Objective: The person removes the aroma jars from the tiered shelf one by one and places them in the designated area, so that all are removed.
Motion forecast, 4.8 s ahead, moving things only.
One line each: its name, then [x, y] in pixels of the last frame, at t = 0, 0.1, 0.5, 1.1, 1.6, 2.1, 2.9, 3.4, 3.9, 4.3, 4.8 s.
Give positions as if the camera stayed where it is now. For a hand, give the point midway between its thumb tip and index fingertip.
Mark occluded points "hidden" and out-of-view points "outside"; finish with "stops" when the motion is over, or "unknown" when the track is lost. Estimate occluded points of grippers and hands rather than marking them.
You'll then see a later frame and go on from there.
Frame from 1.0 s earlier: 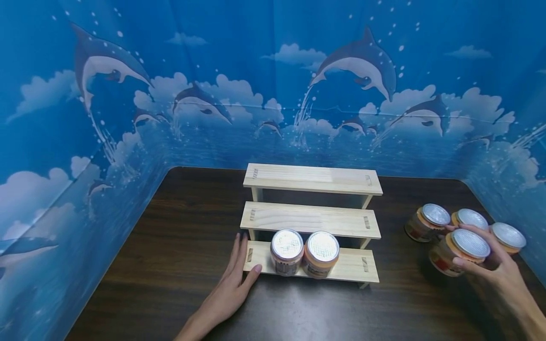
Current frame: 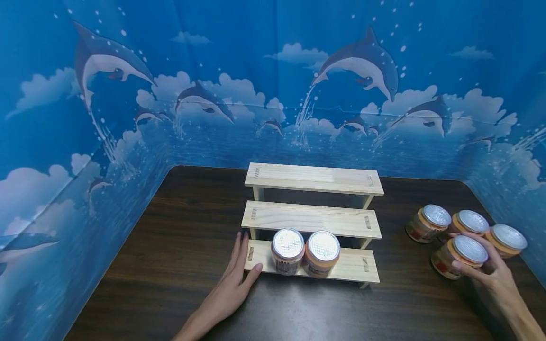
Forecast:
yellow-orange aroma jar with foil top: [322, 255] [322, 255] [322, 255] [322, 255] [322, 255] [322, 255] [322, 255] [322, 254] [323, 255] [339, 256] [393, 267]
right hand: [451, 244] [451, 245] [450, 246] [457, 229] [395, 240] [365, 241] [314, 243] [307, 245] [309, 246] [326, 249] [382, 255]

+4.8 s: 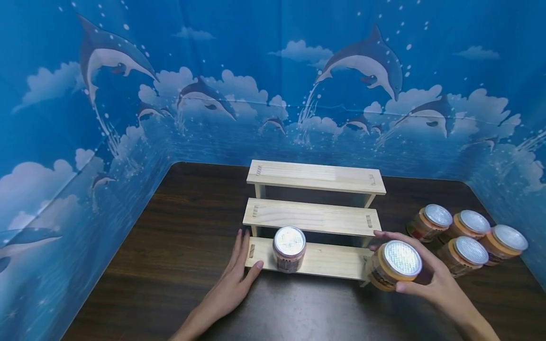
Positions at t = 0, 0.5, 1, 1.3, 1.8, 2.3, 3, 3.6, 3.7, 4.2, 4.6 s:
yellow-orange aroma jar with foil top: [393, 266] [431, 269] [438, 273] stops
right hand: [383, 254] [421, 255] [429, 258] [428, 259] [425, 259] [425, 261] [429, 242] [328, 241] [325, 238] [295, 236] [277, 241]

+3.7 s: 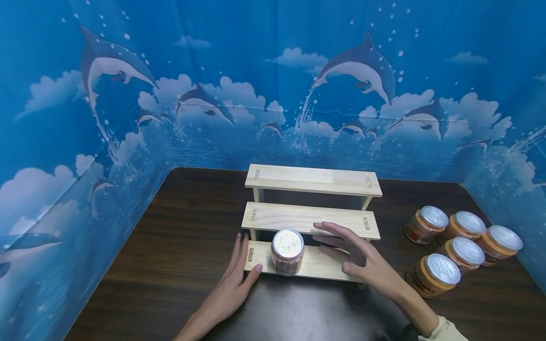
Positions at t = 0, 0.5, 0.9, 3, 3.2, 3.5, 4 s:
pinkish-brown aroma jar with foil top: [288, 253] [288, 253] [288, 252] hidden [509, 290] [502, 291] hidden
right hand: [323, 239] [293, 238] [276, 244] unknown

